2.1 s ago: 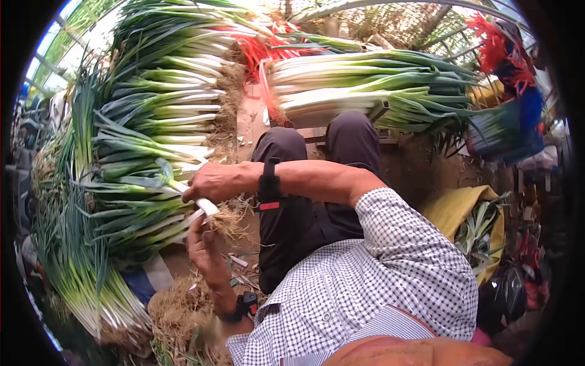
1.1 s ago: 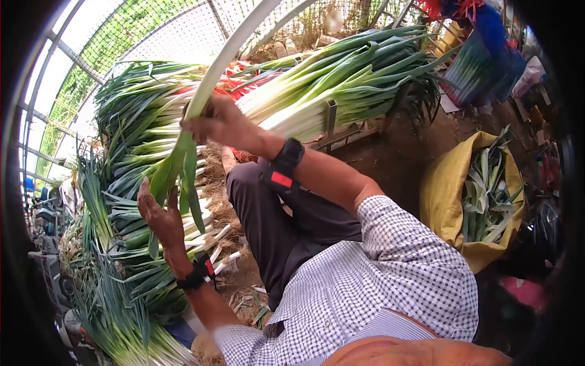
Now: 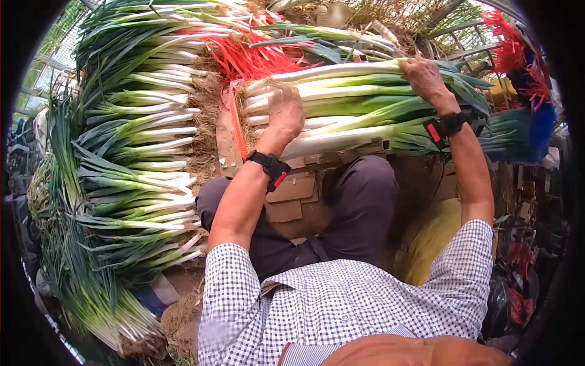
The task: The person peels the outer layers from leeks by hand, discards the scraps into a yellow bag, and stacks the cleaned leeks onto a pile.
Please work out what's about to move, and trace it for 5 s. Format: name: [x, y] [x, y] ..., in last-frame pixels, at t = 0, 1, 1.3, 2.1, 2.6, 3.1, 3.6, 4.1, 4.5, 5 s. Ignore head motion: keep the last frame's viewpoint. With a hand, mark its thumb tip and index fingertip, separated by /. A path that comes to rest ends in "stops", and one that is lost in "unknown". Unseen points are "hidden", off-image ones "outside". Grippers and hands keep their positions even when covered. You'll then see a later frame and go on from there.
long leek with white stalk and roots: [370, 68] [357, 68] [355, 71] [357, 67] [375, 70] [382, 60] [389, 66] [388, 64] [388, 68] [390, 69]
bunch of green leek leaves: hidden hidden hidden hidden hidden hidden [447, 57] [483, 73] [469, 95] [464, 96]
left hand: [299, 115]/[293, 95] [299, 63]/[290, 56] [298, 66]/[289, 78] [297, 80]/[291, 74] [297, 83]/[292, 73] [299, 81]/[292, 78] [298, 81]/[295, 74] [299, 80]/[295, 73] [298, 80]/[292, 79] [298, 80]/[290, 81]
right hand: [409, 71]/[406, 68] [374, 56]/[376, 53] [374, 61]/[378, 65] [375, 64]/[379, 57] [401, 76]/[400, 67] [415, 46]/[411, 41] [408, 72]/[412, 66] [435, 61]/[442, 61] [428, 90]/[427, 76] [419, 91]/[422, 88]

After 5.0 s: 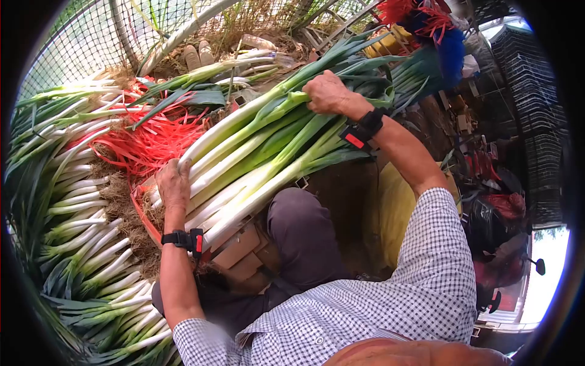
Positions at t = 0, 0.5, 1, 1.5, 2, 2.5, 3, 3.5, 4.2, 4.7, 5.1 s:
long leek with white stalk and roots: [272, 96] [254, 100] [230, 86] [228, 99] [250, 109] [262, 122] [266, 127] [245, 123] [244, 117] [251, 111] [240, 118]
bunch of green leek leaves: [364, 90] [427, 98] [494, 207] [433, 205] hidden hidden hidden hidden hidden hidden hidden
left hand: [187, 161]/[180, 164] [187, 160]/[180, 163] [173, 157]/[162, 156] [177, 164]/[166, 158] [187, 167]/[181, 164] [191, 181]/[184, 165] [194, 184]/[187, 170] [194, 172]/[181, 159] [182, 165]/[178, 160] [178, 154]/[174, 166] [190, 163]/[182, 161]
right hand: [311, 107]/[313, 101] [434, 69]/[431, 66] [523, 183]/[521, 184] [431, 200]/[435, 196] [275, 94]/[273, 83] [284, 106]/[279, 87] [282, 111]/[277, 92] [271, 103]/[265, 88] [266, 102]/[264, 95] [265, 111]/[261, 93] [264, 116]/[258, 94]

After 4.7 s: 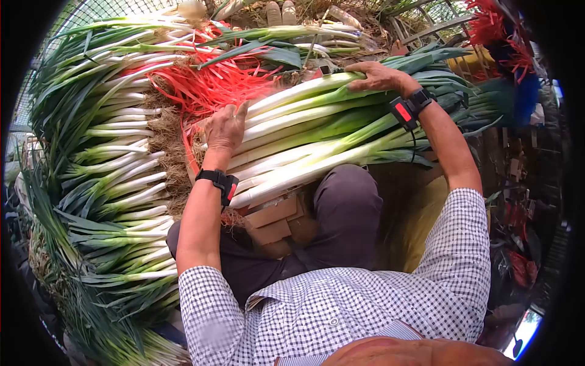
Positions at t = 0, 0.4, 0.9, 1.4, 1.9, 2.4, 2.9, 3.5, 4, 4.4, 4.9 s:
long leek with white stalk and roots: [329, 82] [317, 86] [313, 86] [313, 85] [322, 82] [327, 81] [334, 81] [305, 68] stops
long leek with white stalk and roots: hidden hidden hidden hidden hidden hidden hidden hidden [156, 283] [156, 283] [144, 278]
left hand: [248, 105]/[239, 115] [259, 117]/[251, 112] [252, 143]/[255, 127] [215, 140]/[217, 129] [263, 132]/[250, 98] [285, 127]/[270, 89] [292, 121]/[278, 92] [292, 124]/[275, 94] [147, 256]/[137, 248] [187, 282]/[190, 283] [165, 265]/[168, 264]
right hand: [349, 88]/[347, 69] [346, 92]/[344, 69] [346, 92]/[346, 68] [347, 95]/[345, 70] [347, 96]/[347, 71] [351, 104]/[349, 72] [357, 105]/[357, 82] [359, 86]/[361, 68] [364, 63]/[361, 50] [299, 144]/[291, 122] [287, 234]/[281, 227]

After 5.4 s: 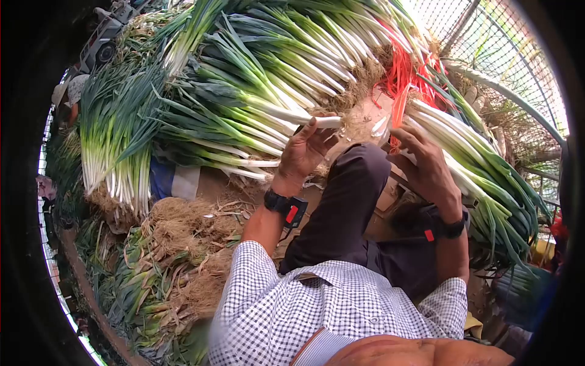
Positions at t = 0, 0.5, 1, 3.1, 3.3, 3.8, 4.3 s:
long leek with white stalk and roots: [261, 104] [284, 121] outside [471, 198] [502, 253] [498, 276] [499, 271]
green and white outer leek layer: hidden hidden [271, 66] [185, 28] [354, 59] hidden [426, 359]
left hand: [309, 120]/[323, 114] [312, 138]/[286, 115] [276, 5]/outside outside outside unknown
right hand: [396, 154]/[396, 139] [377, 108]/[381, 96] [434, 2]/outside [435, 195]/[433, 191] [487, 221]/[483, 216] [491, 247]/[486, 246] [486, 254]/[481, 248]

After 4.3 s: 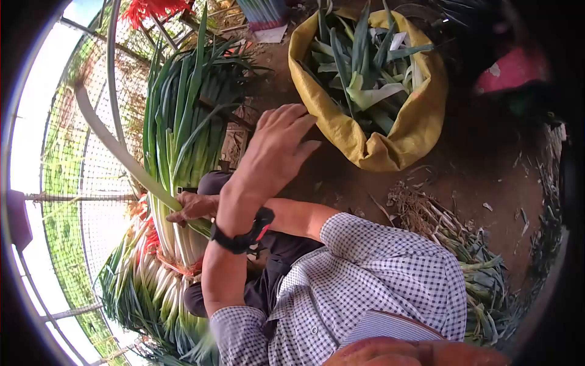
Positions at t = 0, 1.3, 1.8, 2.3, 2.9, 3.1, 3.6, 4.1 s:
long leek with white stalk and roots: [162, 194] [156, 171] [94, 57] [164, 173] [143, 184] [132, 185] [140, 196] [147, 199]
left hand: [307, 144]/[310, 115] [206, 243]/[172, 249] [238, 281]/[230, 276] [216, 265]/[207, 260] [153, 223]/[144, 223] [142, 216]/[134, 217] [152, 230]/[146, 230] [159, 236]/[152, 235]
right hand: [170, 216]/[175, 215] [143, 174]/[153, 183] unknown

